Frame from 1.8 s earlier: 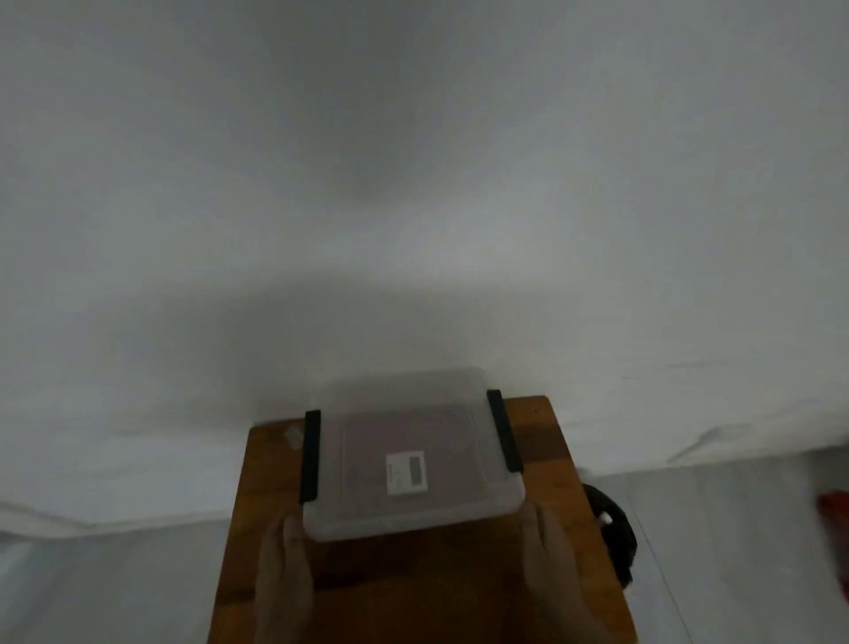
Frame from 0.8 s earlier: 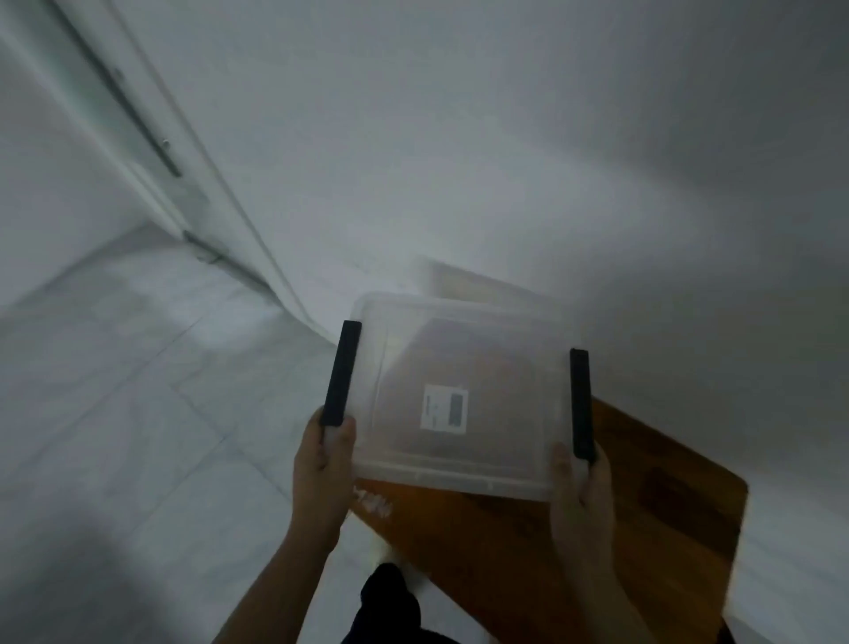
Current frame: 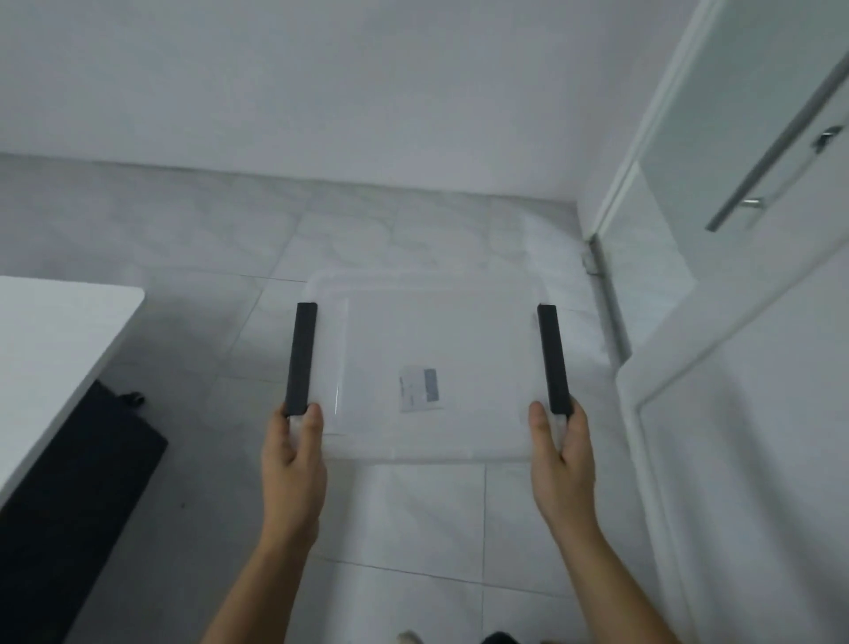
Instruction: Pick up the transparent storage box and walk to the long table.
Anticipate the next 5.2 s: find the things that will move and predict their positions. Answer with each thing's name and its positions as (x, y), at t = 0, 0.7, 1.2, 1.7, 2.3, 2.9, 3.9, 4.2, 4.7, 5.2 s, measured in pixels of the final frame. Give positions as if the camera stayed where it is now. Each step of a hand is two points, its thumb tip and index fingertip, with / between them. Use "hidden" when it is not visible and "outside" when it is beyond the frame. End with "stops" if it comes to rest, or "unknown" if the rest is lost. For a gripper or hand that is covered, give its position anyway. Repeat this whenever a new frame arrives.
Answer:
transparent storage box with black latches: (427, 373) (272, 146) (157, 85) (81, 55) outside outside outside outside outside outside
transparent box lid: (427, 363) (270, 140) (154, 80) (79, 52) outside outside outside outside outside outside
small white digital timer: (421, 388) (273, 159) (163, 97) (103, 73) outside outside outside outside outside outside
left hand: (312, 407)/(318, 403) (204, 158)/(201, 165) (103, 99)/(105, 104) (36, 63)/(37, 63) outside outside outside outside outside outside
right hand: (536, 408)/(549, 386) (340, 131)/(347, 132) (211, 69)/(218, 68) (129, 42)/(136, 45) outside outside outside outside outside outside

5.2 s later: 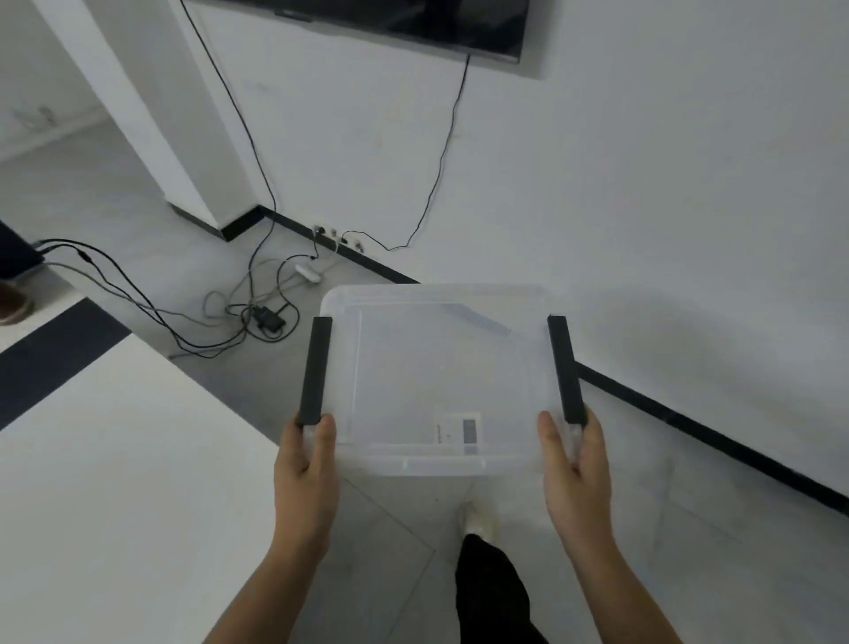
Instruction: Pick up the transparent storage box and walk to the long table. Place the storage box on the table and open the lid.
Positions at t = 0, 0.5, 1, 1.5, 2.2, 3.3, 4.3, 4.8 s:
transparent storage box with black latches: (440, 386) (281, 219) (118, 186) outside outside outside stops
transparent box lid: (440, 376) (277, 209) (111, 179) outside outside outside (85, 355) (88, 357)
small white digital timer: (459, 433) (325, 278) (183, 238) (47, 323) (8, 409) (1, 419) stops
left hand: (326, 414)/(328, 406) (208, 267)/(203, 271) (64, 240)/(61, 246) outside outside outside (111, 387)/(107, 412) outside
right hand: (547, 417)/(564, 395) (354, 195)/(357, 184) (182, 158)/(192, 150) outside outside outside (81, 314)/(81, 310) outside

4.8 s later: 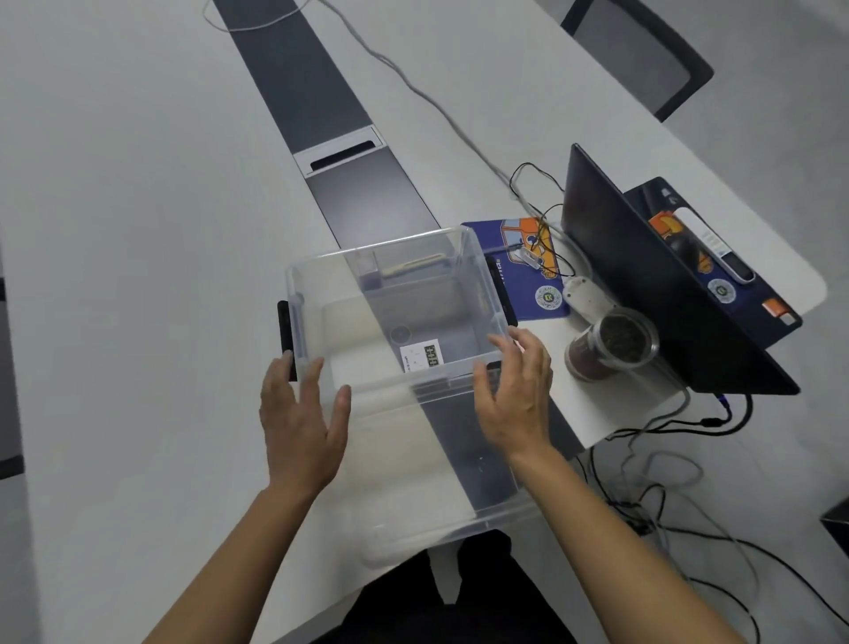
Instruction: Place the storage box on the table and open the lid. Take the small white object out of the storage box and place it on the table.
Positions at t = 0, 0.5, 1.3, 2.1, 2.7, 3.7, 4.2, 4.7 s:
small white digital timer: (422, 357) (422, 358) (403, 340) (306, 448) (227, 487) (218, 520) (222, 506) (222, 506)
left hand: (340, 388)/(317, 362) (361, 386)/(348, 385) (334, 358)/(329, 347) (273, 464)/(270, 459) (196, 494)/(224, 503) (180, 523)/(205, 527) (176, 533)/(185, 528) (322, 470)/(304, 443)
right hand: (481, 360)/(493, 337) (435, 342)/(425, 328) (414, 330)/(413, 335) (327, 437)/(310, 429) (221, 489)/(219, 485) (229, 524)/(219, 502) (231, 512)/(245, 472) (413, 479)/(446, 444)

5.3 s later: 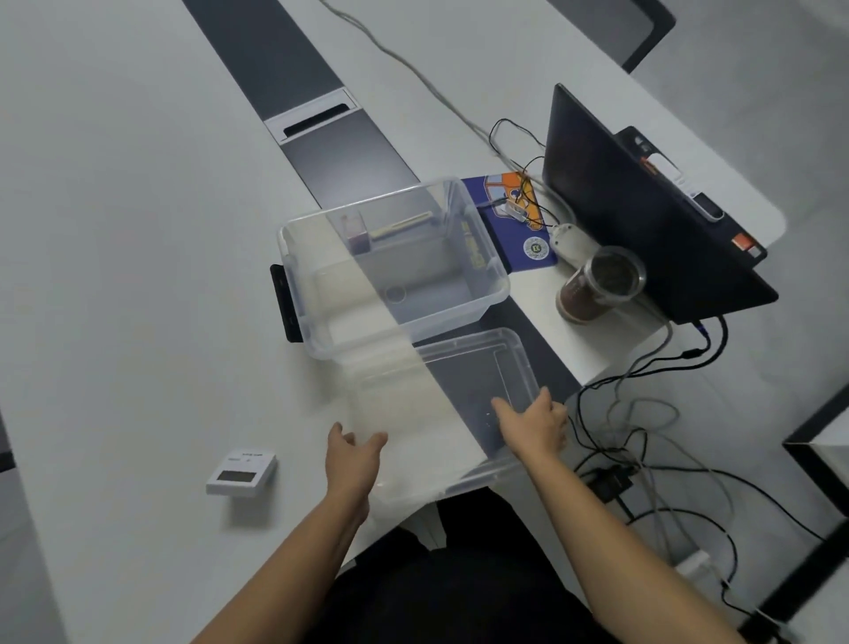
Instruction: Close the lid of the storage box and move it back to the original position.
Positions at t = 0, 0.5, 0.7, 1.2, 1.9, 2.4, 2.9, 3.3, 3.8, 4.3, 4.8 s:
transparent storage box with black latches: (393, 270) (393, 270) (393, 270) (393, 270) (401, 320) (403, 320) (404, 319) (369, 320) outside outside outside
transparent box lid: (447, 421) (413, 367) (393, 303) (389, 263) (400, 314) (403, 315) (403, 313) (365, 312) (11, 633) outside outside
left hand: (383, 434)/(340, 425) (315, 407)/(300, 368) (294, 342)/(282, 313) (301, 297)/(282, 273) (309, 334)/(266, 356) (361, 344)/(303, 341) (351, 341)/(305, 332) (300, 380)/(225, 377) outside unknown
right hand: (495, 400)/(545, 389) (519, 377)/(534, 353) (508, 297)/(518, 271) (485, 235)/(492, 221) (493, 291)/(531, 279) (470, 299)/(503, 293) (473, 297)/(502, 281) (444, 295)/(473, 244) (131, 570)/(168, 429) outside outside

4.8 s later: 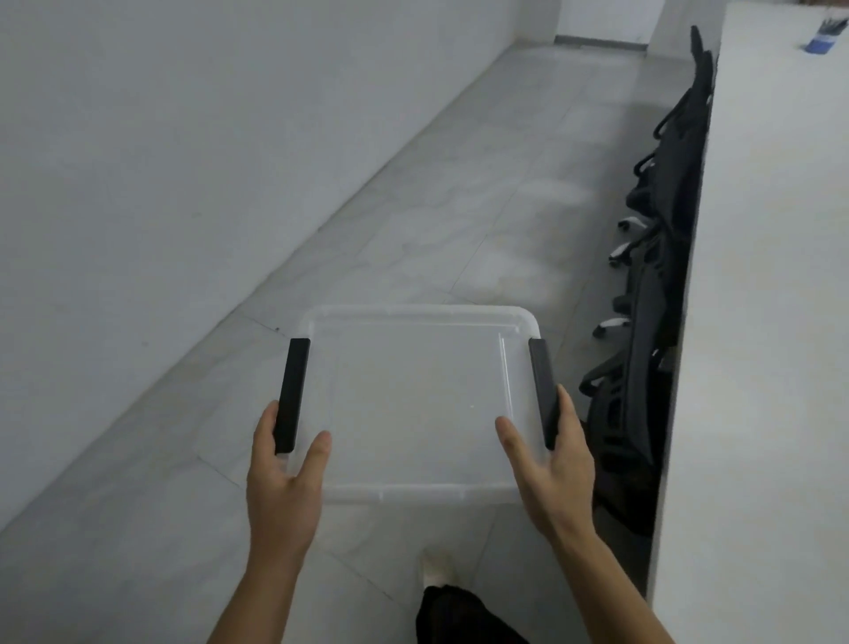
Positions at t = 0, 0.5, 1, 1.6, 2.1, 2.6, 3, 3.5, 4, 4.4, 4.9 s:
transparent storage box with black latches: (417, 410) (392, 193) (486, 82) (540, 6) outside outside outside outside outside outside outside
transparent box lid: (417, 401) (390, 180) (486, 70) outside outside outside outside outside outside outside outside
left hand: (326, 429)/(280, 395) (330, 196)/(308, 177) (439, 75)/(432, 61) (507, 2)/outside outside outside outside outside outside outside outside
right hand: (503, 425)/(556, 380) (442, 187)/(484, 175) (516, 75)/(558, 79) outside/(599, 1) outside outside outside outside outside outside outside

